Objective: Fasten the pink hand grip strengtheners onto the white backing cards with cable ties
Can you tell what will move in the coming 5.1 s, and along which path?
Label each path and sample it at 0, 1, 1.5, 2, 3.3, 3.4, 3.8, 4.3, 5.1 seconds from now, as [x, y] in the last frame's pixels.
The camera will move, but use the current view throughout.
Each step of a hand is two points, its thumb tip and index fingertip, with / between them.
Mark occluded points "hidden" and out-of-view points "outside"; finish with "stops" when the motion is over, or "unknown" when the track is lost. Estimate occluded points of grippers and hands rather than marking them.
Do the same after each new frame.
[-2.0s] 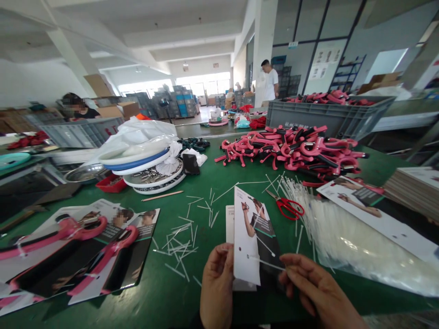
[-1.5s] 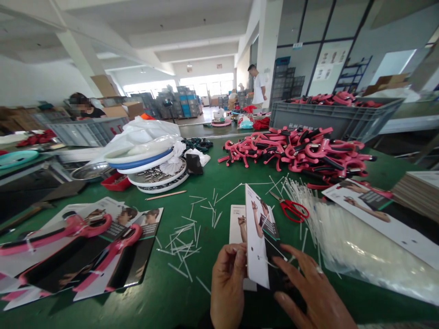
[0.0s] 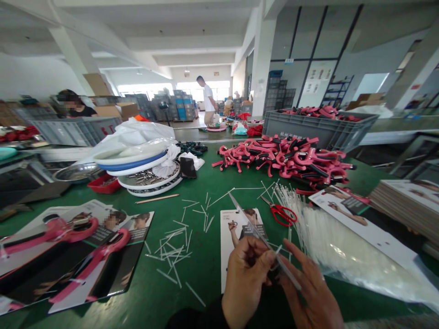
white printed backing card: [261, 238] [249, 251] stops
pink and black hand grip strengthener: hidden hidden hidden [279, 162] [239, 245] [240, 247] [239, 244] [241, 243] [242, 242]
white cable tie: [277, 254] [249, 263] hidden hidden hidden hidden hidden hidden hidden
white cable tie: hidden hidden hidden hidden [239, 236] [239, 236] [236, 231] [242, 229] [242, 227]
left hand: [273, 250]/[269, 255] [226, 258]/[223, 248] unknown
right hand: [284, 278]/[274, 254] [281, 197]/[282, 194] [293, 156]/[309, 146] [276, 162]/[274, 157] [256, 263]/[242, 251] [254, 260]/[245, 253] [241, 245]/[242, 245] [244, 230]/[244, 241] [243, 229]/[243, 242]

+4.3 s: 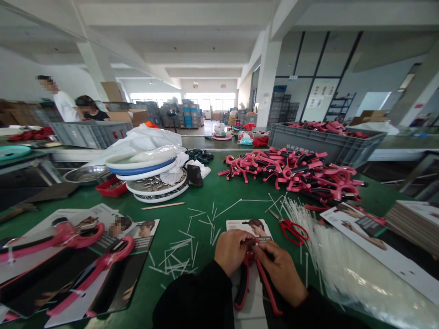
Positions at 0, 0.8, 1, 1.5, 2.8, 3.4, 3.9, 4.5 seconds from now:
white printed backing card: [254, 272] [254, 272] [254, 272] [254, 272] [254, 272] [253, 251] [252, 251] [256, 256]
pink and black hand grip strengthener: [251, 260] [252, 260] [252, 258] [253, 265] [249, 266] [251, 249] [250, 250] [253, 254]
white cable tie: [252, 245] [252, 243] [252, 244] hidden [251, 261] [251, 243] [251, 245] [254, 249]
left hand: [254, 238]/[258, 238] [248, 248]/[259, 239] [253, 246]/[255, 246] [255, 249]/[259, 254] [252, 266]/[248, 259] [241, 241]/[236, 234] [245, 270]/[245, 269] [243, 266]/[245, 272]
right hand: [255, 246]/[254, 258] [253, 245]/[253, 259] [251, 248]/[251, 256] [255, 255]/[251, 255] [256, 280]/[255, 289] [271, 282]/[259, 272] [264, 267]/[260, 270] [286, 300]/[268, 284]

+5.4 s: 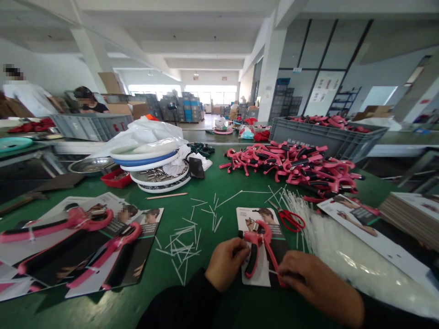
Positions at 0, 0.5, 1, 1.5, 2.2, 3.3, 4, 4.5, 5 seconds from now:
white cable tie: [272, 271] [258, 253] [258, 254] [258, 255] [258, 254] [266, 253] hidden hidden hidden
left hand: [248, 249]/[250, 255] [251, 254]/[254, 254] [251, 254]/[255, 258] [252, 253]/[257, 258] [251, 253]/[257, 256] [267, 267]/[266, 265] [277, 276]/[274, 273] [283, 278]/[282, 278] [279, 287]/[276, 275]
right hand: [285, 277]/[279, 280] [263, 258]/[260, 249] [263, 258]/[263, 244] [262, 257]/[261, 250] [262, 259]/[259, 255] [273, 261]/[272, 270] [292, 272]/[289, 282] [295, 271]/[294, 283] [307, 282]/[305, 291]

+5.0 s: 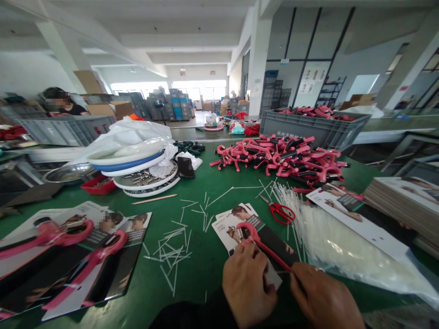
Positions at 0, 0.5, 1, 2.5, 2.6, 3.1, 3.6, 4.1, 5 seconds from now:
red scissors: [279, 211] [279, 211] [279, 211] [281, 206] [284, 203] [289, 256] [279, 242] [266, 250] [261, 250]
left hand: [269, 282]/[266, 270] [257, 283]/[262, 264] [253, 273]/[261, 269] [245, 260]/[241, 255] [245, 261]/[240, 255] [248, 263]/[249, 253] [254, 256]/[256, 256] stops
right hand: [296, 274]/[294, 283] [271, 276]/[263, 278] [268, 269]/[264, 270] [280, 207]/[281, 202] [284, 207]/[282, 201] [293, 253]/[283, 251] [272, 241]/[269, 242] [275, 245]/[275, 251] [273, 247]/[272, 253]

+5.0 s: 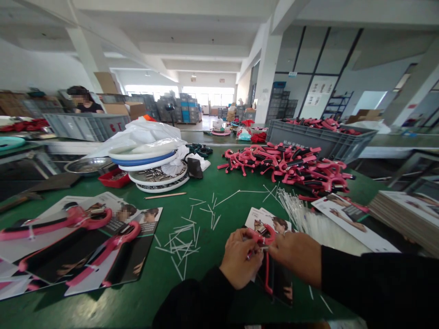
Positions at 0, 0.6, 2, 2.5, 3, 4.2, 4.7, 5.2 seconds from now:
white printed backing card: [268, 252] [263, 251] [183, 233] [158, 236] [132, 238] stops
white printed backing card: [263, 252] [263, 252] [263, 252] [263, 252] [263, 252] [264, 259] [265, 262] [253, 250]
pink and black hand grip strengthener: [262, 243] [258, 243] [174, 231] [146, 235] [117, 240] stops
red scissors: [269, 248] [279, 264] [299, 254] [301, 248] [279, 220] [280, 214] stops
white cable tie: hidden [245, 255] [156, 245] hidden hidden [97, 263] stops
white cable tie: [263, 242] [262, 239] [175, 226] [149, 231] [121, 237] stops
white cable tie: hidden hidden hidden hidden hidden [295, 239] [284, 238] [281, 229]
left hand: [259, 255]/[261, 257] [222, 235]/[226, 231] [151, 248]/[149, 245] unknown
right hand: [279, 247]/[277, 253] [286, 281]/[273, 262] [289, 260]/[284, 252] [290, 251]/[287, 243] [276, 213]/[277, 209] [290, 242]/[286, 245] [280, 242]/[280, 247] [275, 233]/[277, 242]

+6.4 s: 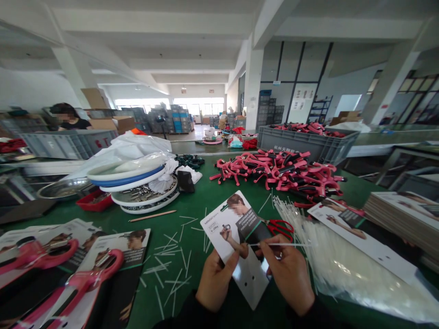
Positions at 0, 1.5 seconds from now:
white printed backing card: [241, 245] [244, 254]
white cable tie: [278, 244] [275, 266]
right hand: [260, 240]/[263, 247] [260, 254]/[260, 262]

